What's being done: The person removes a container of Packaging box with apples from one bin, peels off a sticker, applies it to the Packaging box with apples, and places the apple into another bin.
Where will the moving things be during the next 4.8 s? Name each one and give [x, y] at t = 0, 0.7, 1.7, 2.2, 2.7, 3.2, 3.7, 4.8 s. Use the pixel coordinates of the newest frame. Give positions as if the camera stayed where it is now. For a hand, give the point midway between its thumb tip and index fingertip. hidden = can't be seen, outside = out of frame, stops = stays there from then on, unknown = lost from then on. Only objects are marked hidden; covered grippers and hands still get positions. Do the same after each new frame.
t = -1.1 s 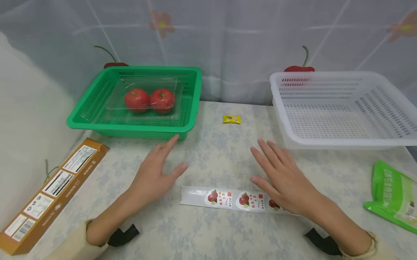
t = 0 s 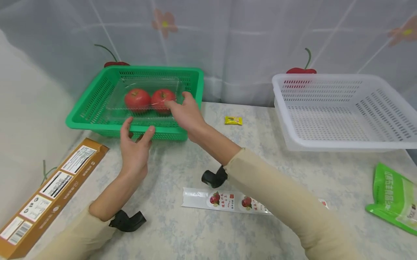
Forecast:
clear plastic box of two apples: [145, 99] [143, 98] [140, 97] [137, 86] [166, 86] [213, 107] [240, 132] [241, 153]
right hand: [179, 96] [172, 101] [169, 98] [170, 88] [202, 99] [254, 125] [285, 146] [285, 168]

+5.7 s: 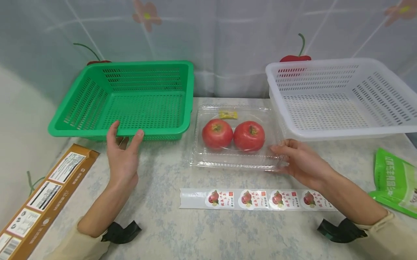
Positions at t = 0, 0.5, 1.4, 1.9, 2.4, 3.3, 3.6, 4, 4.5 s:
left hand: [130, 125] [135, 134] [202, 192] [198, 196] stops
right hand: [275, 147] [283, 143] [224, 197] [213, 198] [214, 200] [212, 199] [213, 200] [214, 199] [218, 199]

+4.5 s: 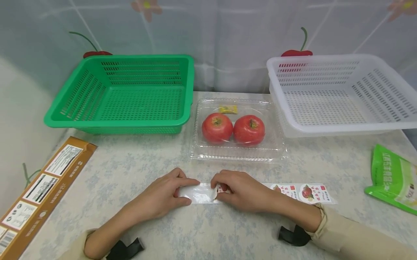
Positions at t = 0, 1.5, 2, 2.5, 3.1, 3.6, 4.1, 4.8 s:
apple label sticker: [218, 192] [238, 167] [240, 129] [237, 133] [238, 128] [234, 130] stops
left hand: [197, 193] [197, 194] [198, 190] [202, 148] [204, 140] stops
right hand: [218, 194] [248, 165] [250, 129] [244, 130] [246, 127] [242, 130] stops

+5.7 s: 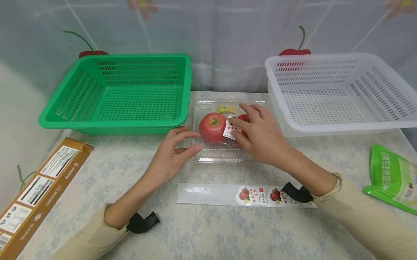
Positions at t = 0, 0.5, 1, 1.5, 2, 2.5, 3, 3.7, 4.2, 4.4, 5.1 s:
right hand: [233, 127] [235, 123] [243, 128] [243, 127] [240, 130] [238, 131] [241, 133] [240, 129] [242, 129] [241, 128] [238, 122]

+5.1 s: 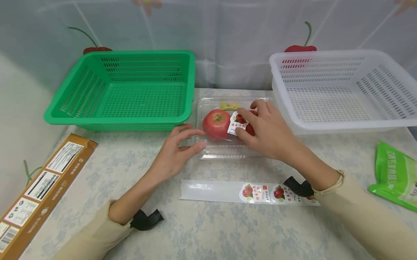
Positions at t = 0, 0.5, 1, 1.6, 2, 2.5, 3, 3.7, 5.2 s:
right hand: [242, 120] [236, 123] [236, 121] [233, 119] [234, 120] [235, 121] [237, 123] [240, 140] [238, 147]

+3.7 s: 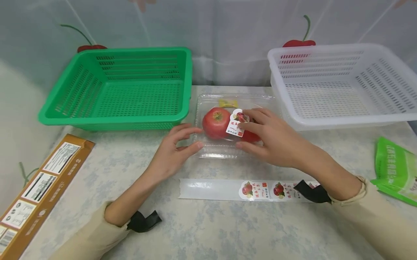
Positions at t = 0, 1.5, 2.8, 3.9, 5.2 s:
left hand: [204, 138] [205, 137] [206, 137] [205, 137] [208, 127]
right hand: [239, 138] [237, 145] [240, 130] [245, 127] [368, 109]

